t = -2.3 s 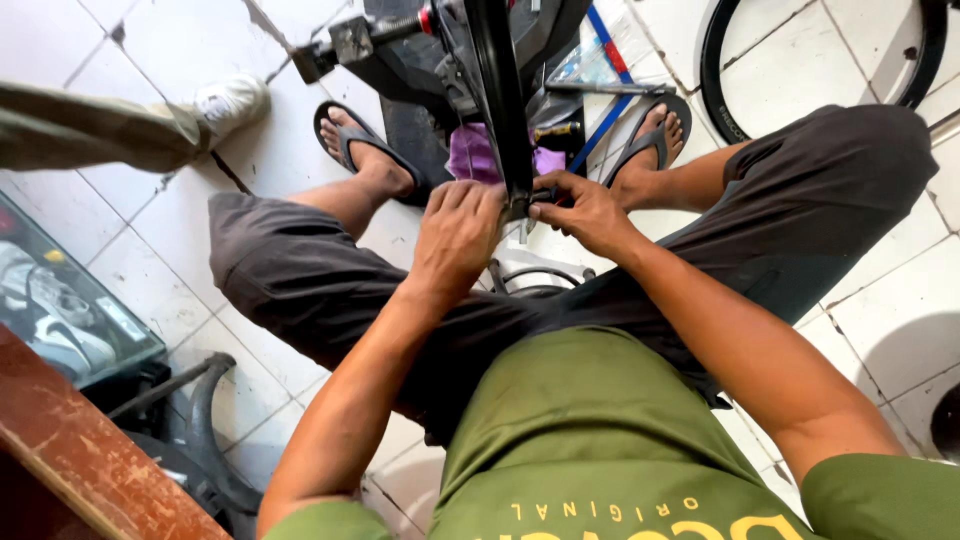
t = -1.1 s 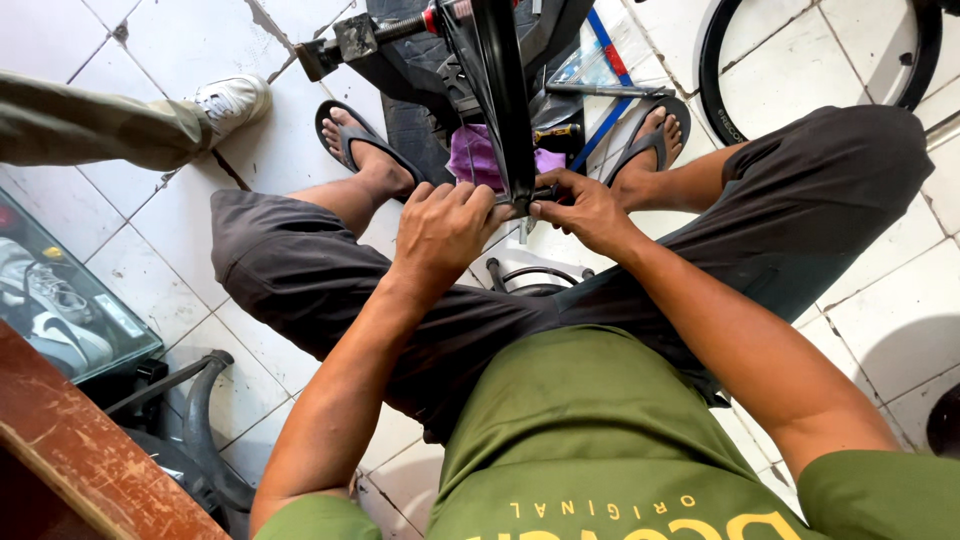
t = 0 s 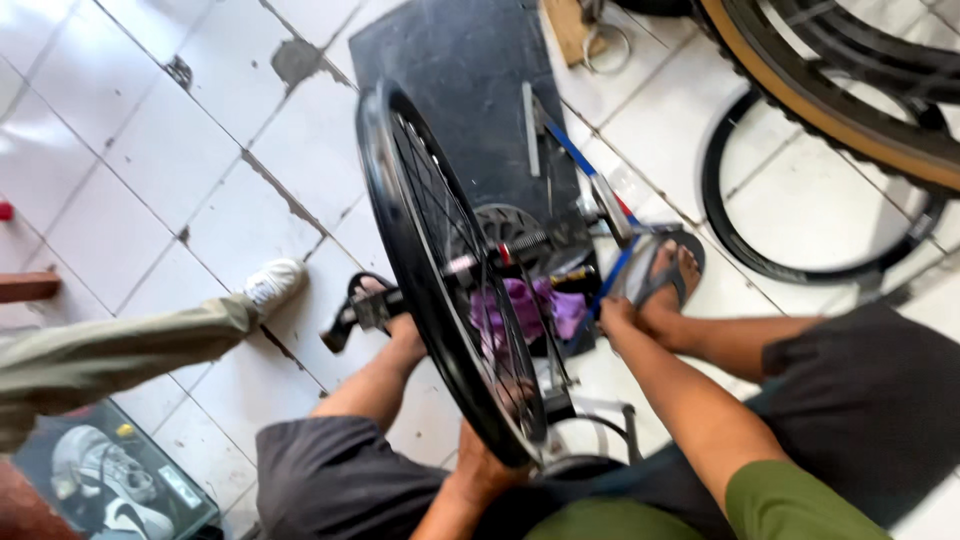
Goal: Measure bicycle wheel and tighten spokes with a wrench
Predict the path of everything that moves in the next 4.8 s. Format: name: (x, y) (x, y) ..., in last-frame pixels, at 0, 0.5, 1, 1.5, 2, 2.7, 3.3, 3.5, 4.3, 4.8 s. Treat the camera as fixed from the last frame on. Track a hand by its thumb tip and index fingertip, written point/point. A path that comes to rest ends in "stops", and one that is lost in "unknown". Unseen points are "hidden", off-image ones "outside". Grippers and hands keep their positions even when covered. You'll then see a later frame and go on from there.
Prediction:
black spoked bicycle wheel with red hub: (458, 270) (476, 275) (478, 254) (463, 289) (467, 277) (458, 284) (464, 276) (466, 275) (471, 264) (468, 264)
blue and red wheel dishing gauge: (618, 218) (614, 208) (684, 203) (882, 291) (770, 269) (701, 238) (669, 223) (669, 226) (668, 222) (664, 220)
left hand: (540, 424)/(528, 384) (567, 421)/(539, 374) (564, 416)/(533, 372) (552, 439)/(514, 386) (543, 422)/(519, 384) (560, 425)/(542, 397) (569, 433)/(546, 407) (573, 436)/(546, 408) (573, 433)/(545, 399) (574, 434)/(544, 394)
right hand: (604, 300)/(597, 302) (618, 271)/(616, 290) (658, 249)/(645, 287) (744, 329)/(714, 361) (679, 300)/(653, 338) (638, 286)/(624, 326) (637, 280)/(619, 319) (639, 283)/(622, 323) (639, 286)/(629, 329) (644, 286)/(632, 329)

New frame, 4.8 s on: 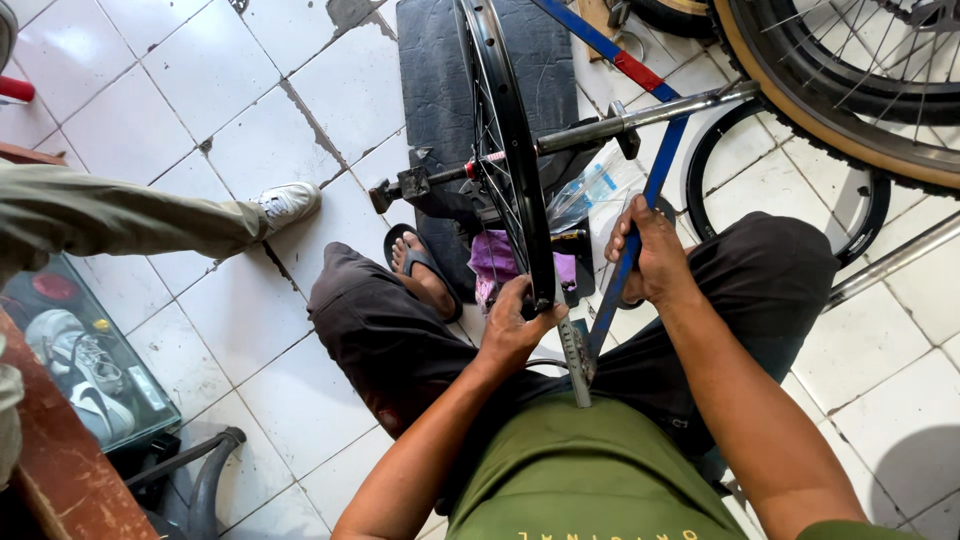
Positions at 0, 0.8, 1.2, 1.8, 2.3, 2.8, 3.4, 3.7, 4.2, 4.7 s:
black spoked bicycle wheel with red hub: (507, 153) (494, 211) (494, 211) (494, 211) (467, 194) (470, 186) (462, 186) (461, 183) (515, 176) (515, 176)
blue and red wheel dishing gauge: (670, 108) (843, 45) (192, 160) (321, 215) (338, 203) (336, 205) (341, 203) (334, 204) (296, 215) (480, 146)
left hand: (566, 310)/(544, 283) (595, 114)/outside (305, 231)/(330, 244) (361, 248)/(389, 256) (385, 244)/(409, 245) (380, 245)/(407, 245) (388, 244)/(414, 246) (377, 244)/(406, 245) (347, 254)/(385, 257) (570, 279)/(556, 300)
right hand: (640, 196)/(625, 233) (894, 217)/(948, 199) (930, 130)/(936, 161) (574, 279)/(559, 260) (542, 287)/(532, 283) (543, 286)/(532, 282) (544, 287)/(527, 277) (540, 287)/(528, 284) (562, 327)/(570, 323) (598, 435)/(591, 389)

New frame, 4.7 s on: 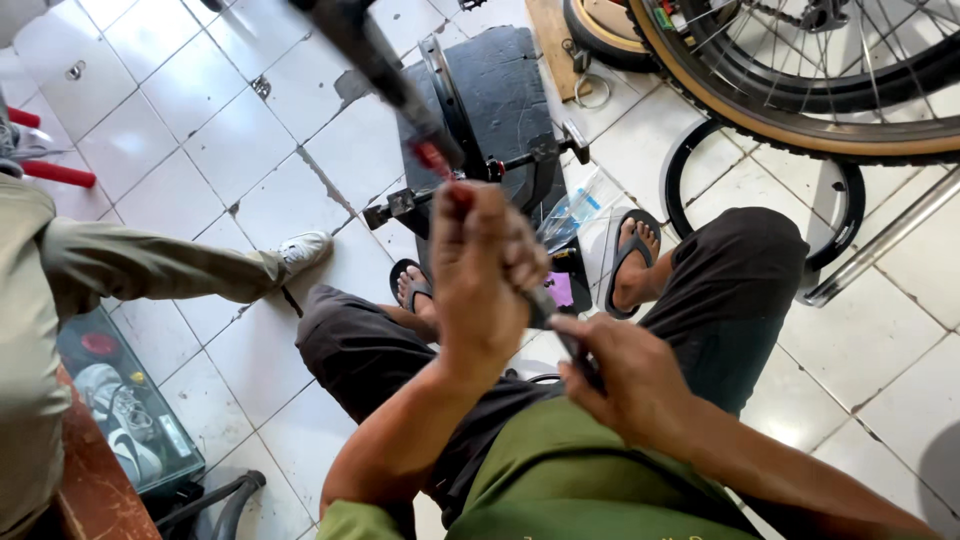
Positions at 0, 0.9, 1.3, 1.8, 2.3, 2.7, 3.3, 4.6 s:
black spoked bicycle wheel with red hub: (459, 127) (468, 159) (451, 171) (441, 180) (467, 161) (480, 152) (466, 153) (469, 158)
blue and red wheel dishing gauge: (398, 98) (601, 128) (593, 168) (583, 198) (583, 188) (595, 177) stops
small red spoke wrench: hidden hidden hidden hidden hidden hidden (568, 207) (532, 225)
left hand: (485, 199)/(482, 223) (480, 240)/(479, 221) (467, 268)/(473, 253) (476, 256)/(482, 244) (469, 236)/(475, 224) (505, 278)/(494, 266) (512, 299)/(499, 294) (523, 289)/(509, 267)
right hand: (561, 374)/(549, 332) (597, 257)/(607, 262) (583, 263)/(586, 269) (563, 284)/(573, 299) (563, 275)/(577, 291) (588, 192)/(581, 185) (582, 195)/(563, 190) (522, 227)/(524, 219)

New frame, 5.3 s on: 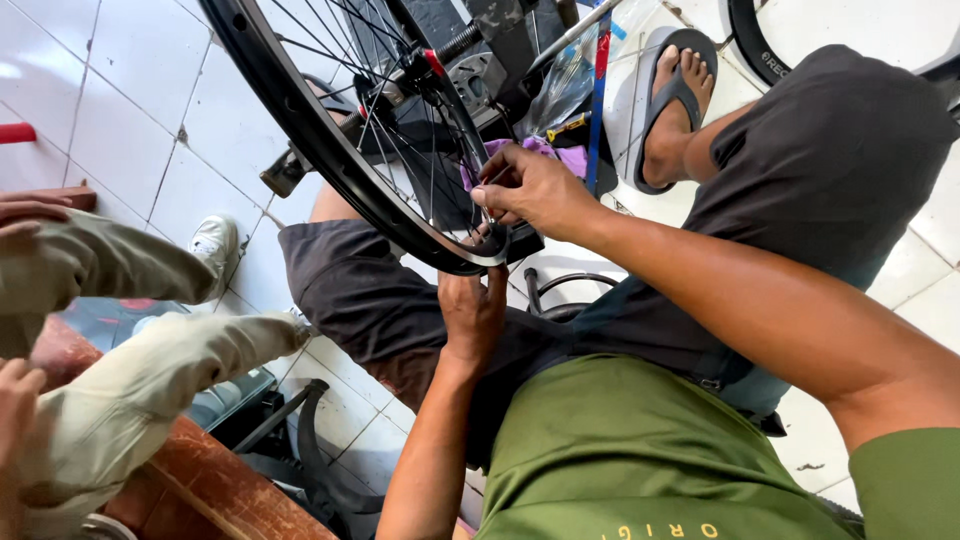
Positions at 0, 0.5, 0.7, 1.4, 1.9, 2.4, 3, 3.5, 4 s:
black spoked bicycle wheel with red hub: (367, 90) (370, 94) (371, 95) (386, 99) (380, 94) (376, 91) (368, 86) stops
small red spoke wrench: (489, 187) (477, 208) (476, 209) (482, 211) (480, 210) (475, 210) (494, 149) (487, 182) (477, 206)
left hand: (497, 251)/(487, 230) (495, 247)/(475, 220) (497, 248)/(478, 223) (500, 256)/(493, 237) (499, 255)/(488, 236) (495, 257)/(485, 241) (494, 262)/(480, 242) (498, 264)/(461, 235) (502, 261)/(483, 235)
right hand: (472, 196)/(481, 178) (461, 202)/(475, 188) (460, 202)/(485, 195) (466, 211)/(490, 197) (471, 203)/(467, 200) (472, 200)/(481, 200) (494, 132)/(502, 147) (477, 176)/(492, 181) (477, 181)/(483, 198)

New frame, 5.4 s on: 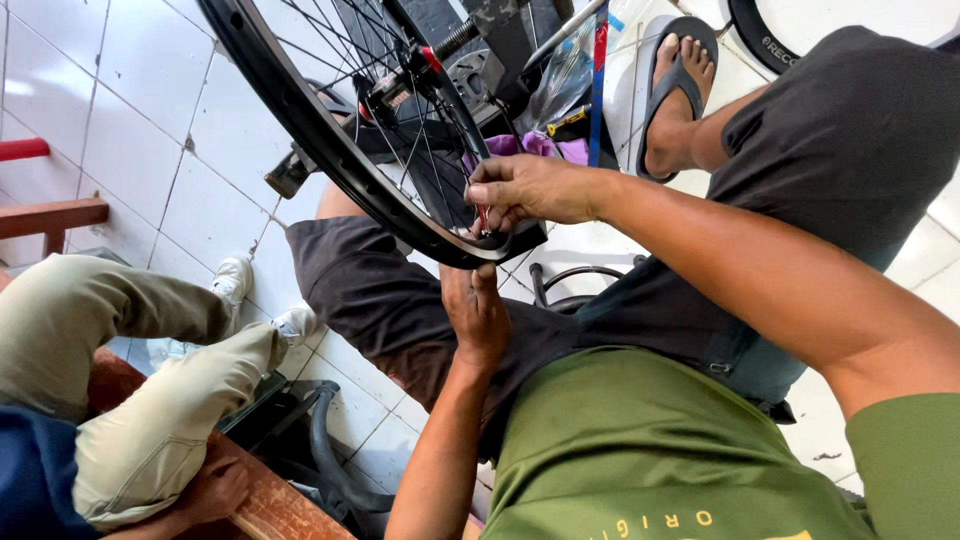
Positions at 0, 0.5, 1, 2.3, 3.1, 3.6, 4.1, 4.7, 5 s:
small red spoke wrench: (482, 213) (475, 197) (488, 153) (479, 206) (479, 210) (479, 210) (491, 135) (489, 180) (482, 192)
left hand: (492, 265)/(478, 222) (493, 265)/(468, 230) (477, 272)/(468, 230) (497, 261)/(481, 227) (493, 263)/(471, 226) (500, 260)/(493, 224) (486, 260)/(493, 227) (503, 255)/(466, 224) (509, 246)/(493, 224)
right hand: (472, 195)/(464, 197) (474, 198)/(475, 199) (488, 154)/(493, 156) (478, 193)/(468, 188) (480, 185)/(464, 194) (458, 203)/(488, 203) (492, 128)/(502, 144) (486, 175)/(496, 182) (480, 176)/(492, 186)

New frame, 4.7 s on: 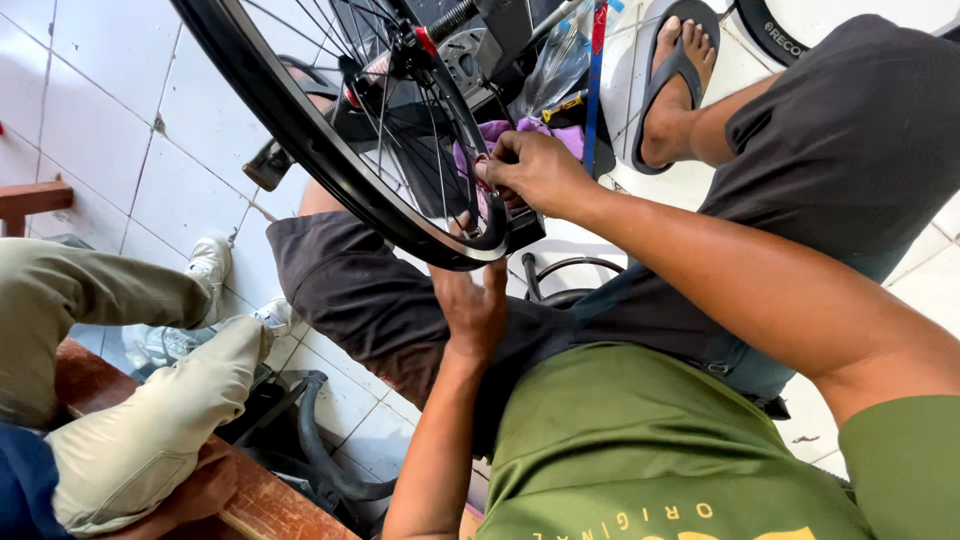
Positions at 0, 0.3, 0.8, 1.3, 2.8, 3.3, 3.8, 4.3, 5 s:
black spoked bicycle wheel with red hub: (353, 75) (354, 76) (351, 73) (352, 74) (354, 69) (355, 66) (374, 60) (353, 61) (348, 58)
small red spoke wrench: (483, 172) (476, 185) (474, 197) (473, 199) (468, 199) (478, 197) (487, 195) (480, 190) (484, 137)
left hand: (499, 253)/(460, 221) (505, 242)/(487, 219) (502, 240)/(492, 218) (497, 253)/(475, 222) (482, 260)/(453, 234) (483, 258)/(468, 227) (508, 244)/(498, 240) (494, 252)/(480, 228) (477, 262)/(470, 219)
right hand: (480, 167)/(491, 174) (474, 169)/(486, 179) (463, 172)/(479, 184) (474, 187)/(463, 175) (468, 182)/(455, 192) (486, 170)/(464, 170) (463, 176)/(469, 181) (469, 178)/(475, 188) (485, 129)/(493, 138)

